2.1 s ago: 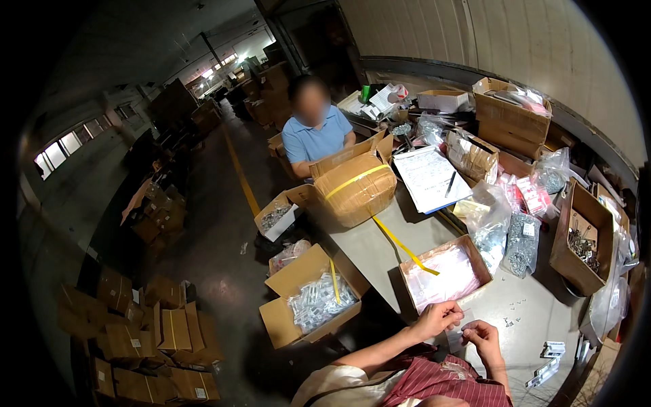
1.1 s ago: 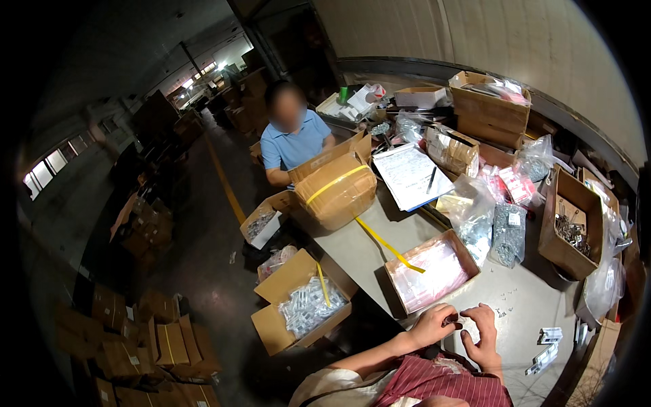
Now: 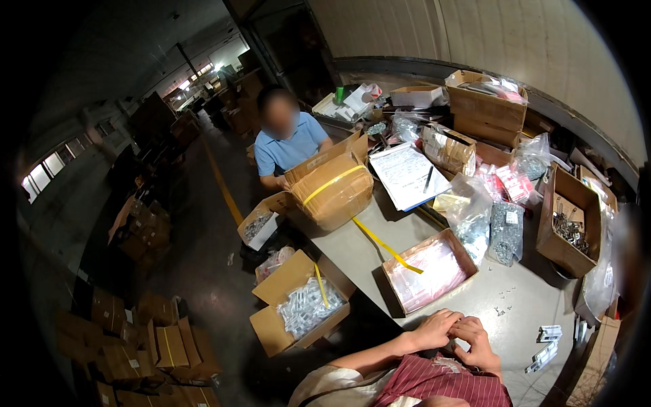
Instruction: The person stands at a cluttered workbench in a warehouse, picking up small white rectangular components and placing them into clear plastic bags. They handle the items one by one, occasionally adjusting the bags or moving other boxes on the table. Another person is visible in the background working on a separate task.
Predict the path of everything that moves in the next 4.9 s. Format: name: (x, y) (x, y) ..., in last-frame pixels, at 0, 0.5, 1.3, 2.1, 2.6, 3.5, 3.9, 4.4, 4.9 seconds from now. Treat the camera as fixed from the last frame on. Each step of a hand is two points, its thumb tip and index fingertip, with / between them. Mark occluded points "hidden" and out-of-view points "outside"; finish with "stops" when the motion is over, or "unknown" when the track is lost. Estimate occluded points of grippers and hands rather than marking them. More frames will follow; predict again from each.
left hand: (446, 335)/(461, 317) (452, 333)/(466, 320) (463, 322)/(466, 311) (471, 319)/(475, 308) stops
right hand: (455, 352)/(450, 336) (453, 357)/(447, 340) (481, 323)/(508, 306) (503, 321)/(500, 310) (502, 322)/(503, 317) (520, 313)/(520, 308) (531, 308)/(514, 301) (508, 314)/(504, 317) (499, 323)/(497, 326)

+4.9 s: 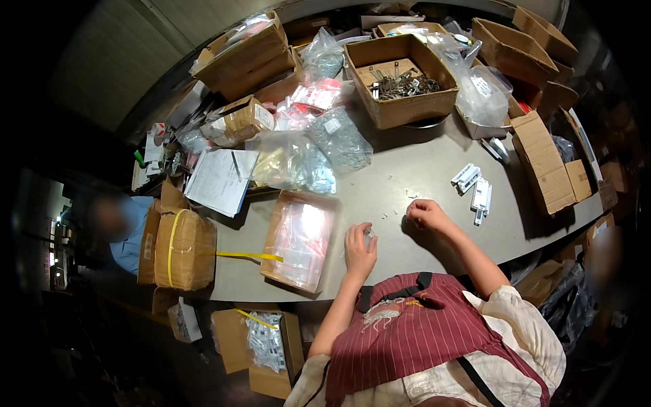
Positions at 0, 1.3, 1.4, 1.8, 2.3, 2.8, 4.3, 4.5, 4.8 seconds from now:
small clear plastic bag: (368, 238) (391, 239) (387, 242) (385, 236) (384, 236) (393, 231) stops
pair of white rectangular components: (481, 195) (481, 195) (481, 195) (480, 193) (479, 190) hidden (486, 189) (486, 189) (502, 179)
left hand: (374, 239)/(369, 226) (407, 244)/(397, 223) (405, 246)/(398, 225) (399, 239)/(394, 227) (398, 238)/(392, 227) (402, 235)/(398, 227) (403, 232)/(400, 226) unknown
right hand: (408, 214)/(409, 217) (398, 232)/(372, 218) (390, 245)/(371, 227) (467, 190)/(471, 171) (470, 196)/(486, 178) (479, 186)/(482, 169) (495, 195)/(494, 190) (489, 193)/(494, 190) (497, 184)/(498, 183)

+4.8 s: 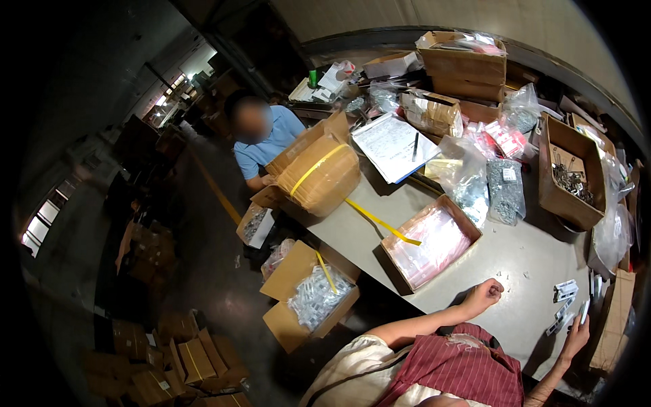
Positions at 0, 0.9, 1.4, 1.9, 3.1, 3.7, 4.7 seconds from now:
small clear plastic bag: (494, 291) (480, 284) (479, 292) (480, 295) (484, 310) (486, 309) (502, 293)
pair of white rectangular components: (584, 311) (512, 277) (518, 280) (518, 282) (512, 278) (513, 281) (518, 293)
left hand: (498, 297)/(500, 291) (492, 279)/(491, 275) (494, 283)/(493, 277) (493, 282)/(491, 279) (499, 294)/(504, 291) (498, 295)/(505, 292) (495, 273)/(498, 272)
right hand: (578, 313)/(578, 314) (527, 293)/(526, 287) (524, 288)/(522, 286) (528, 287)/(522, 286) (508, 266)/(505, 260) (505, 270)/(501, 266) (515, 278)/(512, 276)

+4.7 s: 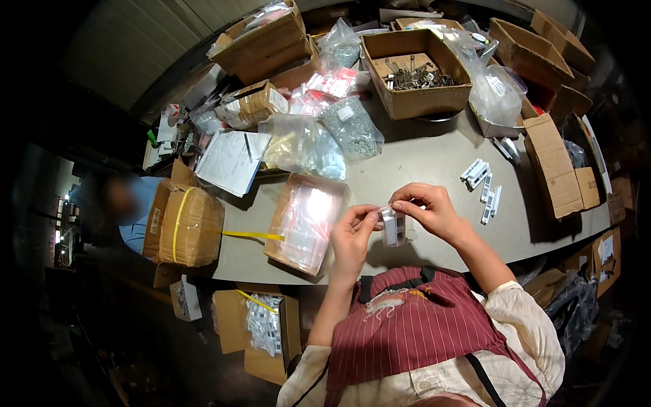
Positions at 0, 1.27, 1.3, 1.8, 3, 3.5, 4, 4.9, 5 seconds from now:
small clear plastic bag: (396, 227) (263, 289) (257, 292) (261, 309) hidden hidden hidden hidden hidden
small clear plastic bag: hidden hidden hidden hidden (329, 214) (311, 234) (345, 261) (375, 243) (377, 245)
pair of white rectangular components: (394, 228) (265, 288) (258, 291) hidden hidden hidden hidden hidden hidden
left hand: (374, 215)/(378, 210) (251, 295)/(251, 294) (246, 301)/(247, 300) (261, 302)/(260, 300) (319, 219)/(316, 225) (287, 233)/(287, 234) (323, 244)/(323, 247) (380, 236)/(371, 234) (380, 235)/(373, 232)
right hand: (397, 206)/(395, 205) (325, 221)/(327, 212) (325, 217)/(327, 207) (327, 209)/(326, 203) (332, 186)/(340, 200) (332, 225)/(323, 217) (357, 260)/(358, 255) (404, 240)/(388, 229) (404, 238)/(392, 227)

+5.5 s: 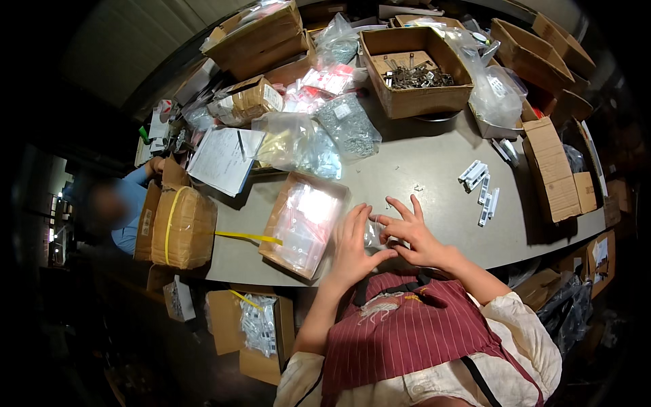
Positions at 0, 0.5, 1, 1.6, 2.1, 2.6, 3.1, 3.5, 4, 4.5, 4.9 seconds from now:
small clear plastic bag: (373, 235) (380, 248) (382, 237) (396, 228) (392, 228) (390, 228) (392, 228) (388, 231) (385, 230) (392, 233) (399, 233)
white rectangular component: (494, 202) (494, 202) (494, 202) (494, 202) (494, 202) (494, 202) (494, 202) (494, 202) (494, 207) (469, 228) (444, 241)
white rectangular component: (483, 189) (483, 189) (483, 189) (483, 189) (483, 189) (483, 189) (483, 189) (483, 189) (483, 189) (472, 211) (437, 228)
left hand: (388, 244)/(370, 211) (376, 246)/(377, 232) (383, 243)/(383, 233) (403, 234)/(399, 226) (403, 233)/(399, 225) (401, 232)/(397, 223) (397, 232)/(395, 222) (398, 234)/(394, 226) (397, 233)/(393, 225) (398, 236)/(396, 227) (410, 241)/(409, 233)
right hand: (397, 247)/(385, 239) (402, 259)/(385, 248) (422, 194)/(420, 190) (418, 206)/(420, 202) (425, 205)/(432, 197) (415, 218)/(414, 209) (408, 230)/(408, 218) (430, 203)/(428, 194) (493, 203)/(500, 193) (469, 215)/(473, 206) (447, 228)/(443, 210)

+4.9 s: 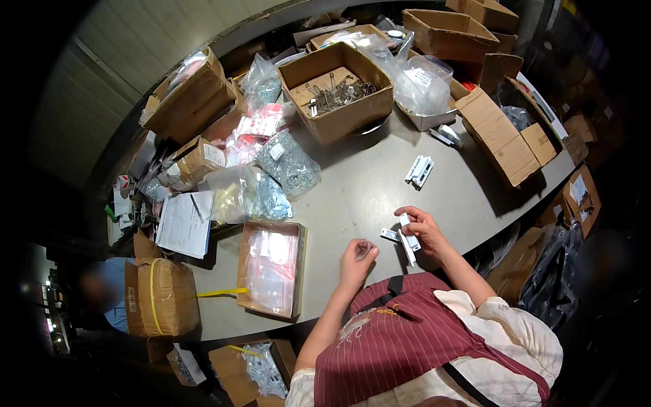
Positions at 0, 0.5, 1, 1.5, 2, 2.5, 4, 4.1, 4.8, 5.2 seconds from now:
small clear plastic bag: (362, 250) (368, 250) (347, 253) (358, 255) (364, 261) (363, 263) (370, 262) (372, 262) (372, 262) (372, 278)
white rectangular component: (407, 244) (385, 258) (365, 256) (377, 261) (382, 269) (380, 270) (365, 259) (367, 259) (368, 260) (367, 283)
white rectangular component: (410, 234) (410, 234) (392, 267) (395, 256) (381, 267) (384, 270) (349, 267) (354, 266) (338, 293) (331, 325)
left hand: (376, 255)/(372, 247) (388, 249)/(389, 248) (368, 246)/(364, 244) (375, 249)/(378, 246) (382, 258)/(382, 256) (384, 264)/(384, 263) (386, 265)/(394, 262) (388, 269)/(396, 262) (385, 254)/(392, 256) (380, 259)/(388, 257)
right hand: (407, 231)/(398, 215) (389, 241)/(378, 222) (387, 266)/(382, 252) (389, 240)/(388, 238) (385, 251)/(381, 253) (384, 257)/(377, 252) (371, 249)/(364, 239) (370, 250)/(366, 242) (375, 239)/(373, 231) (373, 255)/(368, 251)

